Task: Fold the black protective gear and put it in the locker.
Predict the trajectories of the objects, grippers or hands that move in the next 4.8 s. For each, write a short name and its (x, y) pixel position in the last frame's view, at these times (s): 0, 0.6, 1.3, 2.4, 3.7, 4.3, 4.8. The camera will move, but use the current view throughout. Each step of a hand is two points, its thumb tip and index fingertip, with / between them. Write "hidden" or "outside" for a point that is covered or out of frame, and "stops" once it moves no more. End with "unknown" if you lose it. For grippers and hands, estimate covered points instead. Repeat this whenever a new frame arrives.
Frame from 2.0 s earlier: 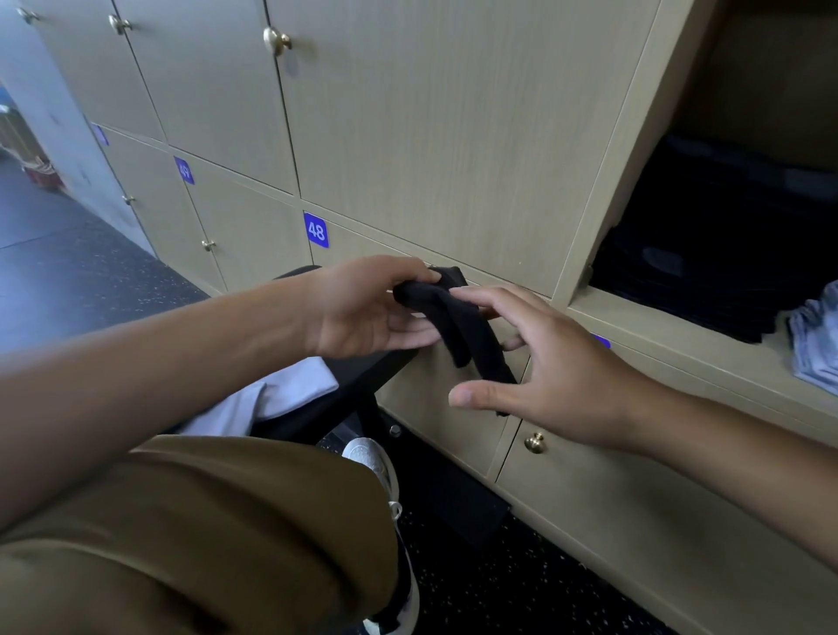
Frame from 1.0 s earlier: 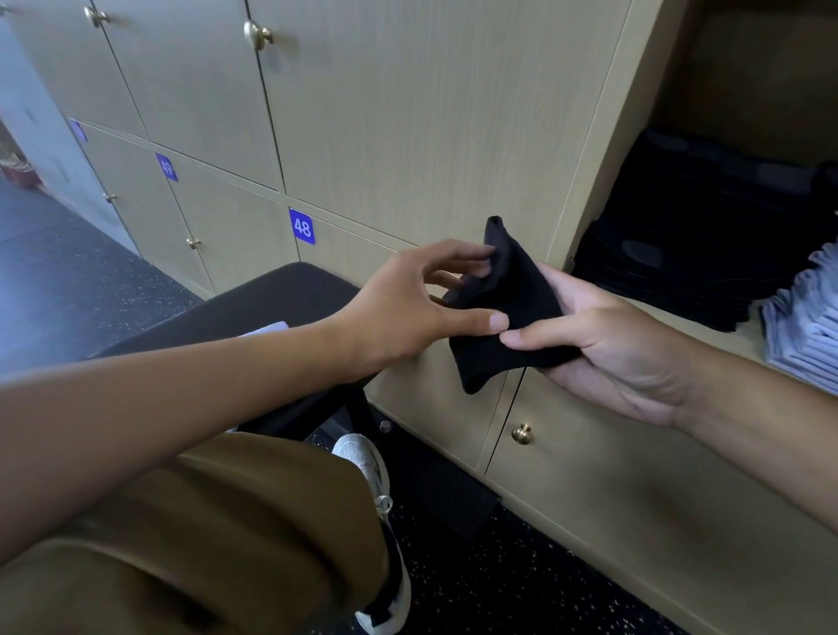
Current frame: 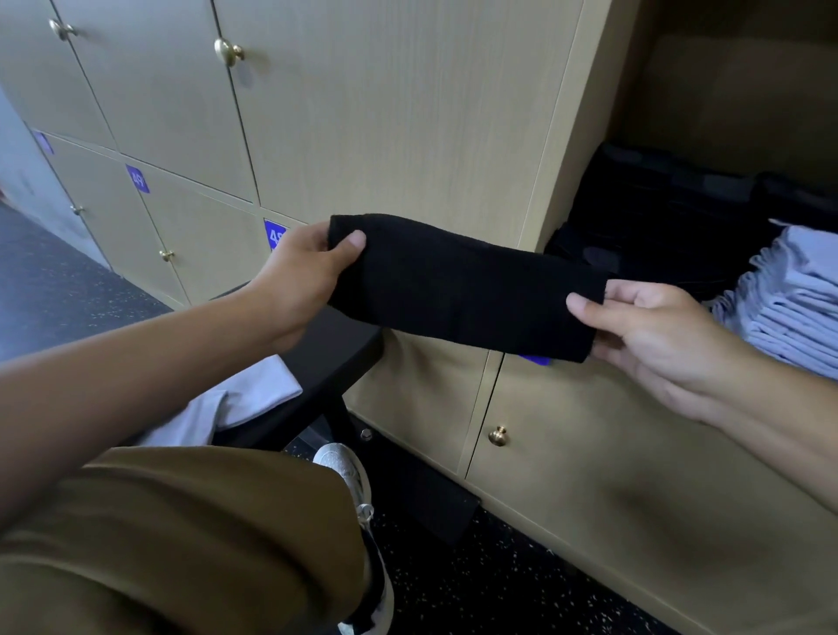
black fabric sleeve with grey patch: (461, 288) (505, 301) (598, 322) (655, 231) (648, 206) (701, 162) (657, 182)
left hand: (357, 236)/(376, 236) (420, 225)/(404, 235) (617, 241)/(581, 264) (584, 207)/(566, 170) (583, 181)/(537, 136) (737, 275)/(744, 177) (610, 125)/(576, 132)
right hand: (570, 301)/(558, 294) (617, 265)/(626, 268) (623, 245)/(623, 266) (718, 223)/(706, 184) (690, 232)/(664, 198) (752, 195)/(721, 156) (680, 228)/(663, 179)

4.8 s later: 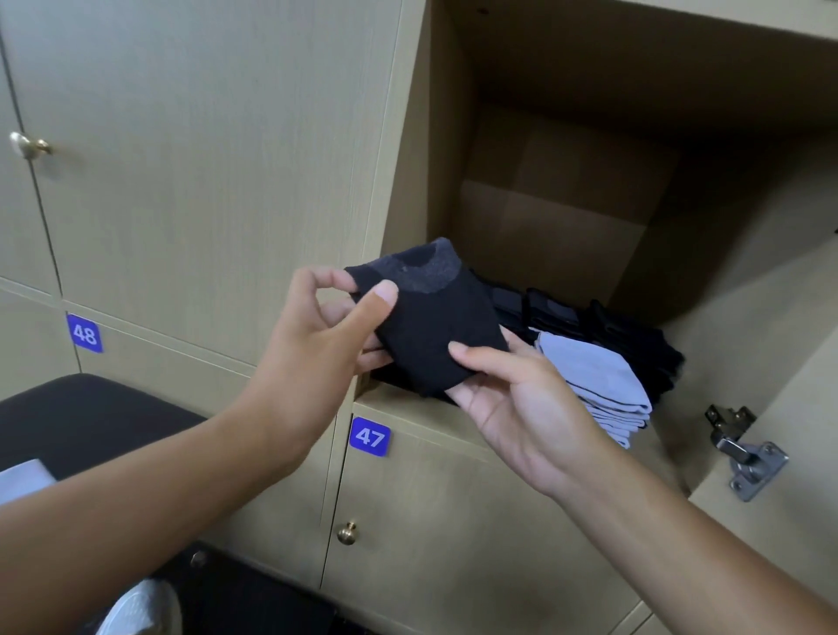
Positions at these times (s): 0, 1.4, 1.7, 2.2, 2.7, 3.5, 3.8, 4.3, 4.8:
black fabric sleeve with grey patch: (429, 318) (450, 391) (516, 332) (654, 273) (632, 283) (627, 311) (629, 330) stops
left hand: (384, 283)/(365, 281) (432, 342)/(411, 324) (444, 359)/(431, 352) (473, 369)/(462, 373) (503, 394)/(490, 390) (512, 402)/(501, 405) (512, 404)/(501, 407) (506, 411)/(493, 413) (454, 411)/(444, 415)
right hand: (447, 353)/(439, 312) (487, 365)/(460, 343) (537, 321)/(531, 294) (665, 271)/(672, 242) (666, 286)/(652, 260) (655, 314)/(669, 306) (629, 287)/(643, 290) (596, 297)/(602, 309) (601, 294)/(602, 287)

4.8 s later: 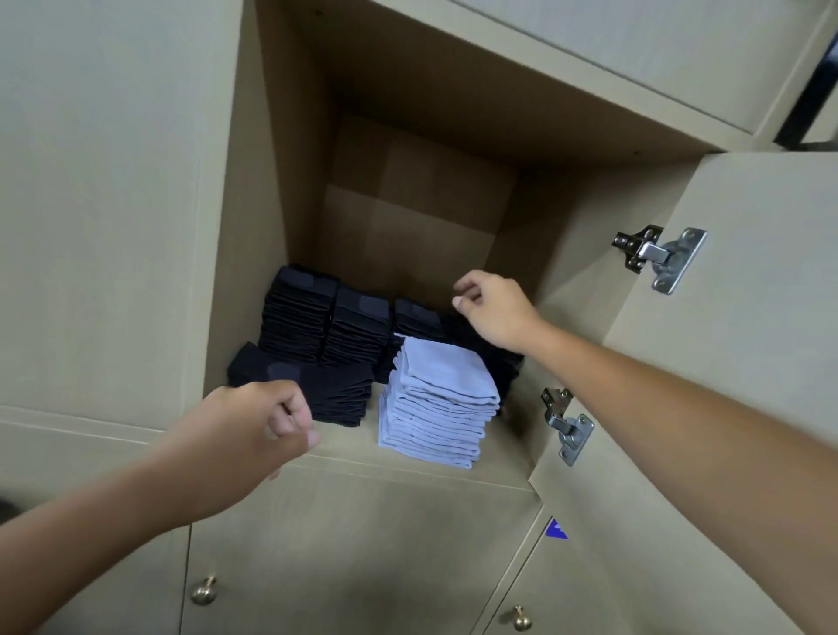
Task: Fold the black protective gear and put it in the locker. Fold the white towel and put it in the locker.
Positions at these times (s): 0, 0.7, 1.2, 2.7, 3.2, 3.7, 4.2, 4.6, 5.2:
folded white cloth: hidden hidden outside outside outside outside (52, 414) (205, 436) (299, 503)
left hand: (315, 430)/(304, 437) (198, 457)/(180, 458) (14, 464)/outside unknown
right hand: (456, 298)/(457, 291) (320, 433)/(308, 414) (192, 496)/(177, 476) outside outside outside (148, 373)/(151, 367) (252, 360)/(265, 328) (293, 415)/(282, 348)

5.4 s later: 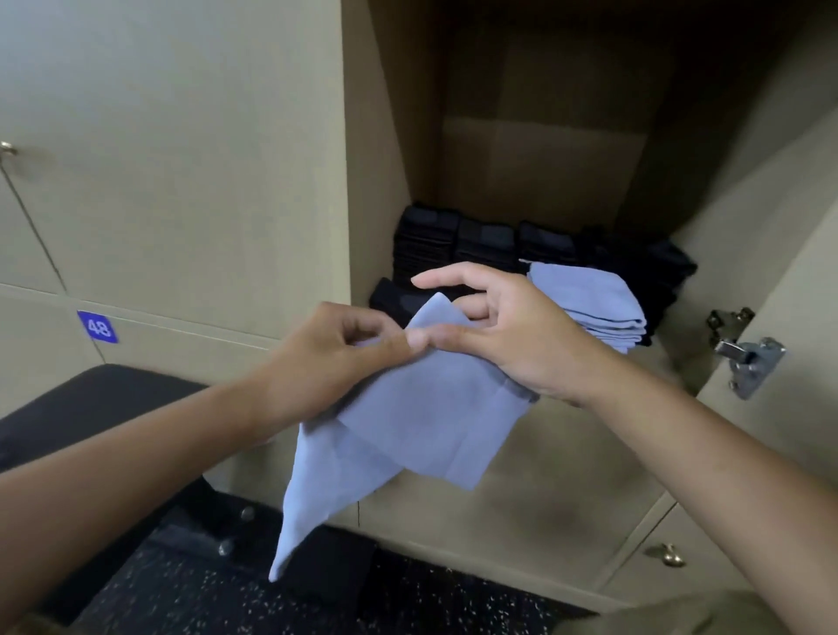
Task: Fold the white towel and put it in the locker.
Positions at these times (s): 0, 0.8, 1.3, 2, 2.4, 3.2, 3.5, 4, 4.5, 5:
folded white cloth: (439, 399) (422, 328) (492, 296) (587, 263) (584, 280) stops
long white cloth: (327, 471) (367, 436) (388, 428) (396, 427) (392, 427) (411, 418) (415, 394) (438, 368) (412, 367) (409, 375)
left hand: (429, 333)/(412, 370) (393, 291)/(389, 315) (417, 313)/(417, 320) (425, 326)/(421, 320) (426, 327)/(421, 321) (427, 346)/(433, 314) (427, 351)/(406, 370) (371, 390)/(361, 396) (372, 329)/(357, 346) (420, 331)/(398, 344)
right hand: (423, 332)/(416, 281) (460, 334)/(476, 306) (520, 276)/(503, 258) (608, 249)/(594, 241) (601, 272)/(601, 260) (424, 357)/(439, 362) (454, 326)/(469, 338) (497, 308)/(523, 330) (454, 332)/(511, 358) (424, 344)/(425, 386)

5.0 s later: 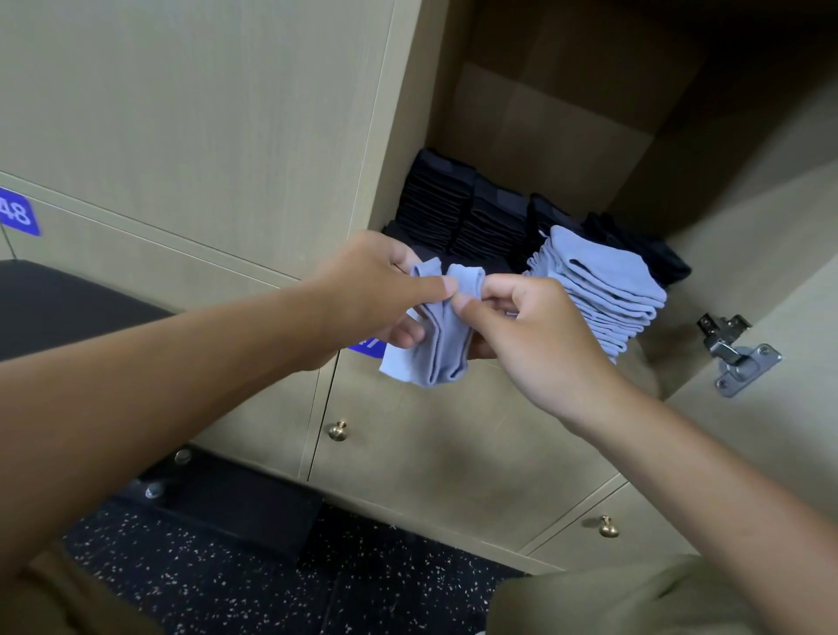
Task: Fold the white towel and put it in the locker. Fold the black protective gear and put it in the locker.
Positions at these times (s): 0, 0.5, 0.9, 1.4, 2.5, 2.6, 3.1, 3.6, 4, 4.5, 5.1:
long white cloth: (435, 327) (448, 283) (463, 268) (505, 227) (614, 183) (625, 188) (618, 236) (611, 257) (600, 258) (591, 247) (591, 247)
left hand: (453, 281)/(416, 293) (471, 297)/(450, 271) (439, 253)/(446, 260) (462, 222)/(447, 188) (606, 157)/(597, 129) (615, 164)/(608, 136) (605, 231)/(593, 221) (600, 248)/(585, 238) (593, 246)/(575, 237) (559, 243)/(545, 243) (307, 267)/(299, 272)
right hand: (459, 296)/(466, 340) (544, 222)/(438, 273) (520, 259)/(555, 230) (549, 230)/(570, 227) (708, 209)/(680, 213) (706, 211)/(679, 198) (656, 241)/(654, 221) (645, 263)/(639, 254) (627, 261)/(624, 258) (612, 252)/(599, 243) (449, 306)/(444, 299)

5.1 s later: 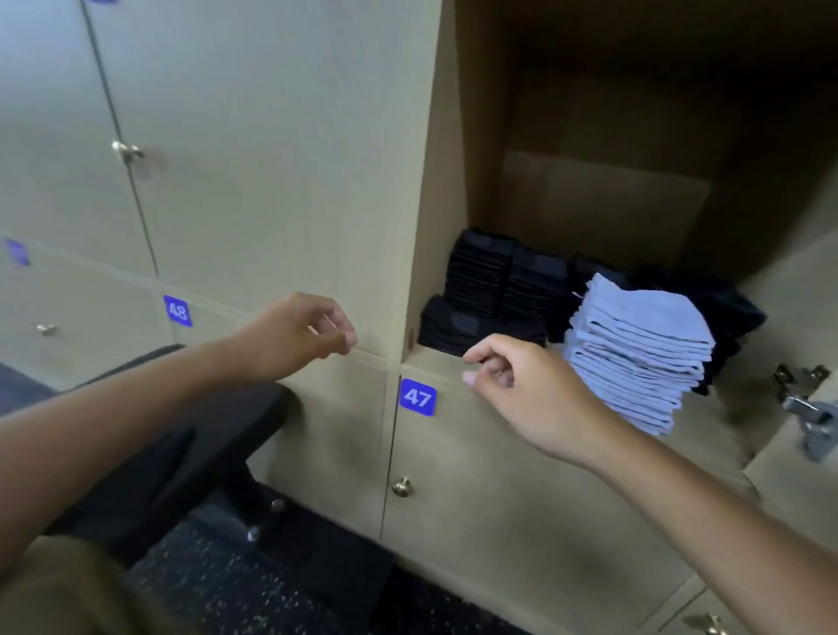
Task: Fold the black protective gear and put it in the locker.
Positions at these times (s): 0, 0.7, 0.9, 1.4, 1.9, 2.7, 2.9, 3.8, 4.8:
black wrist wrap with strap: hidden (7, 486) (7, 486) (7, 486) (50, 465) (216, 397) (227, 390) (324, 348) (473, 312)
black wrist wrap: hidden outside outside outside outside outside outside (153, 395) (356, 326)
left hand: (353, 342)/(347, 346) (146, 437)/(140, 413) (119, 468)/(130, 434) (123, 463)/(131, 431) (153, 413)/(130, 394) (102, 476)/(127, 430) (103, 461)/(103, 429) (243, 365)/(227, 374) (392, 312)/(379, 329)
right hand: (466, 368)/(463, 362) (292, 413)/(291, 395) (279, 418)/(279, 401) (286, 428)/(284, 414) (193, 430)/(231, 399) (229, 389)/(237, 390) (243, 381)/(250, 383) (362, 338)/(351, 325) (504, 316)/(500, 302)

